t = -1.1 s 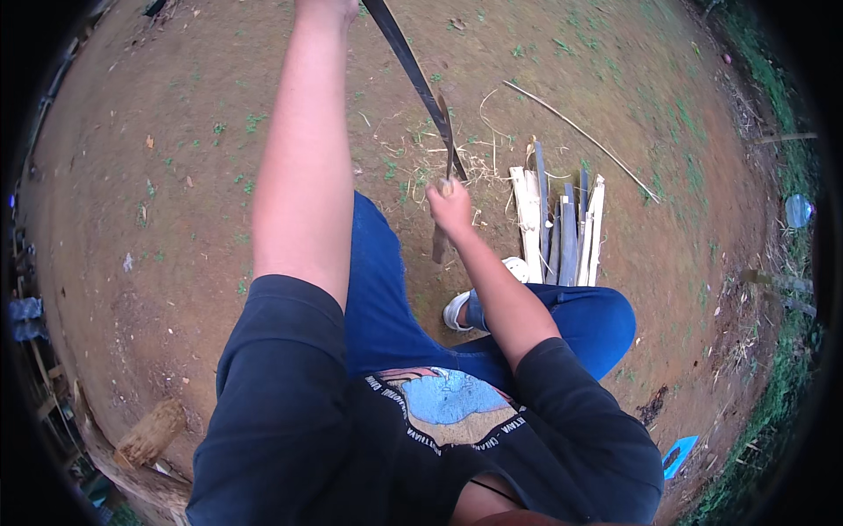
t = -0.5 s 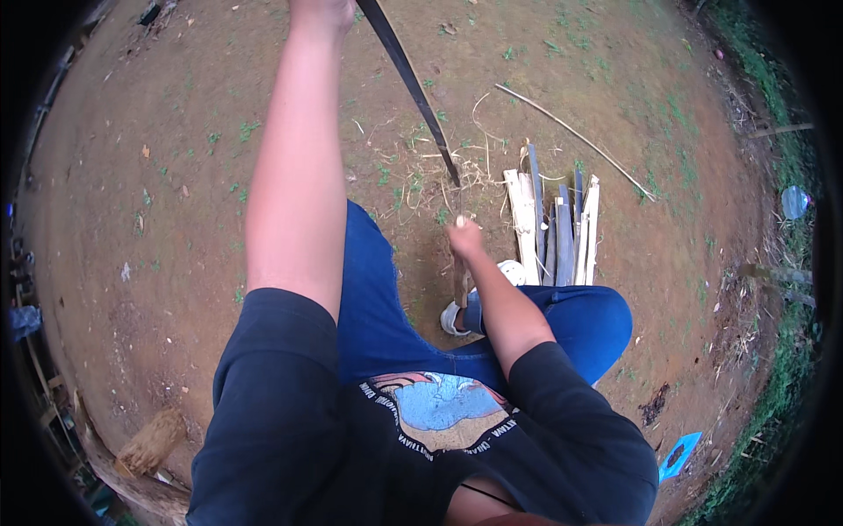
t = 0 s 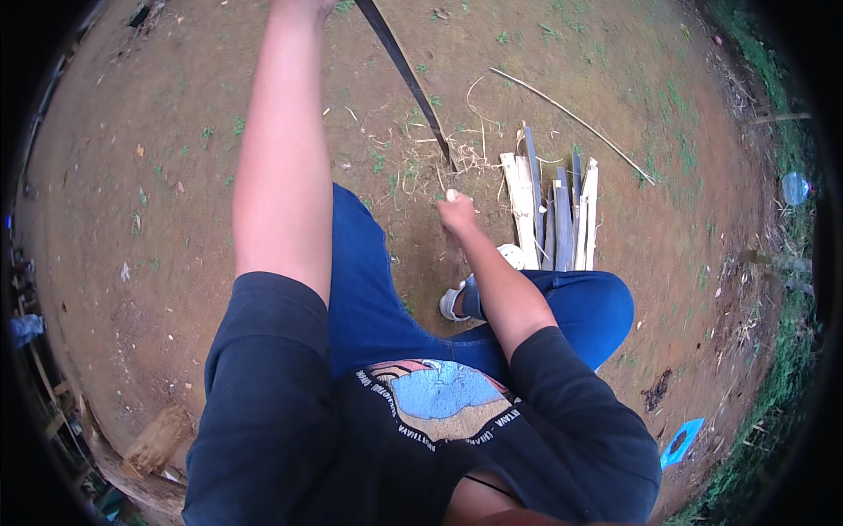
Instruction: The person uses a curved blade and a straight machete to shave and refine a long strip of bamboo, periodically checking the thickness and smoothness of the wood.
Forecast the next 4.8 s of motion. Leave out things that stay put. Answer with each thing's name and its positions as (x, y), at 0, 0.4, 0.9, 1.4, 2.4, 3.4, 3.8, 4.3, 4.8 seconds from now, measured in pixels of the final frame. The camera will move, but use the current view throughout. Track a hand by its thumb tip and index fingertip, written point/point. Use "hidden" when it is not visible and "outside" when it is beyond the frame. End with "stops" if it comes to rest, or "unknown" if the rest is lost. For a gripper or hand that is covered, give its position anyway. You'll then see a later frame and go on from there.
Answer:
long bamboo strip: (382, 30) (381, 31) (377, 39) (374, 36) (413, 51) (360, 26) (335, 21) (311, 12) outside
curved blade with wooden handle: (449, 191) (455, 210) (437, 199) (458, 215) (457, 192) (446, 165) (487, 189) (476, 176) (500, 186)
right hand: (438, 203)/(441, 207) (443, 218)/(447, 220) (428, 205)/(435, 210) (441, 215)/(444, 222) (442, 203)/(445, 211) (425, 177)/(441, 192) (468, 194)/(471, 202) (465, 195)/(470, 201) (487, 196)/(490, 203)

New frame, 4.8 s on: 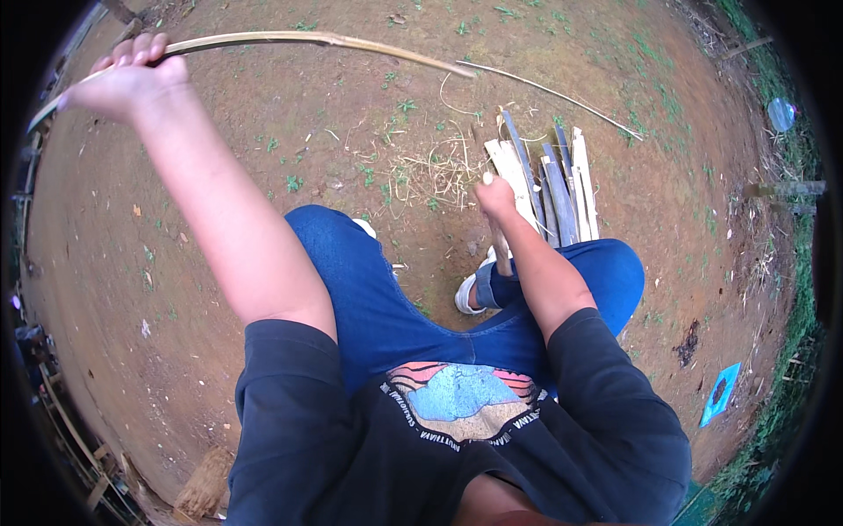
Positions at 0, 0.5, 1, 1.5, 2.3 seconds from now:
long bamboo strip: (211, 42) (248, 53) (272, 50) (263, 52) (284, 52)
curved blade with wooden handle: (486, 171) (490, 146) (416, 150) (422, 153) (409, 147)
left hand: (65, 110)/(118, 56) (105, 86)/(162, 41) (124, 64)/(183, 34) (115, 65)/(170, 41) (132, 48)/(188, 30)
right hand: (476, 183)/(480, 189) (472, 156)/(475, 165) (414, 168)/(420, 171) (418, 174)/(422, 176) (409, 170)/(416, 172)

